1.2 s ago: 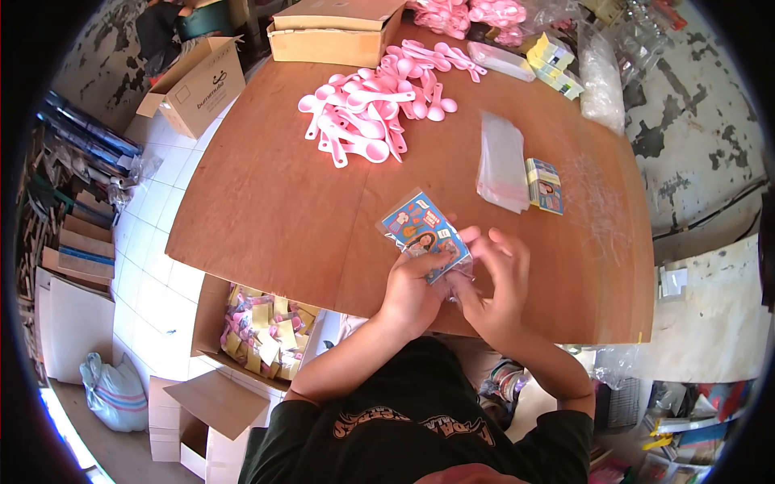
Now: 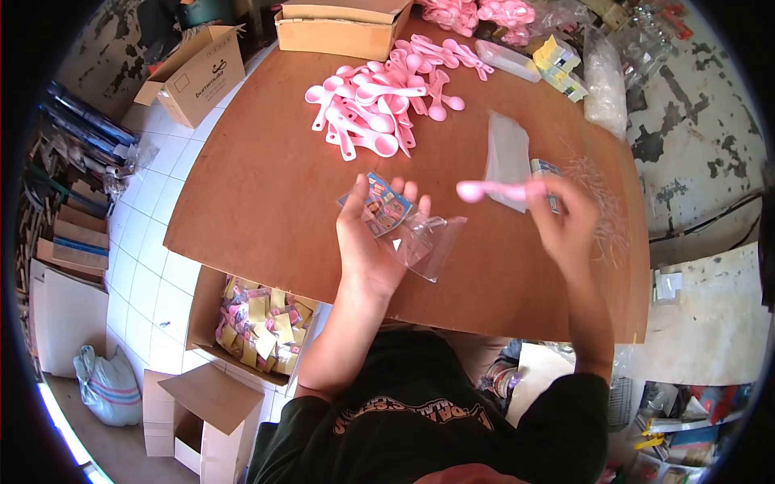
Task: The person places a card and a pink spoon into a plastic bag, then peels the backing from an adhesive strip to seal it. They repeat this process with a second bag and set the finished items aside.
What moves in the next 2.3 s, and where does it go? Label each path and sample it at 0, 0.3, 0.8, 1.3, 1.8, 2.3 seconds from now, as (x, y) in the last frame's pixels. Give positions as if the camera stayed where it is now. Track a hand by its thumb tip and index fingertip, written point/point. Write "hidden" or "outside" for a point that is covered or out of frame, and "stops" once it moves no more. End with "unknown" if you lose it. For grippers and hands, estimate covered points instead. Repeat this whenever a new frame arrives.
clear plastic bag: (409, 230) (434, 239) (467, 254) (571, 223) (526, 299) (536, 301)
blue printed card with yellow back: (378, 204) (406, 213) (453, 232) (574, 223) (509, 321) (511, 326)
pink plastic spoon: (499, 190) (509, 288) (479, 266) (555, 227) hidden hidden
thin adhesive backing strip: hidden hidden hidden hidden (538, 274) (564, 271)
left hand: (364, 179)/(386, 185) (389, 183)/(411, 189) (449, 208)/(475, 218) (489, 244)/(466, 181) (528, 273)/(536, 259) (522, 294)/(543, 272)
right hand: (533, 192)/(532, 186) (541, 309)/(546, 310) (505, 292)/(506, 289) (576, 234)/(571, 215) (552, 271)/(558, 258) (575, 261)/(581, 253)

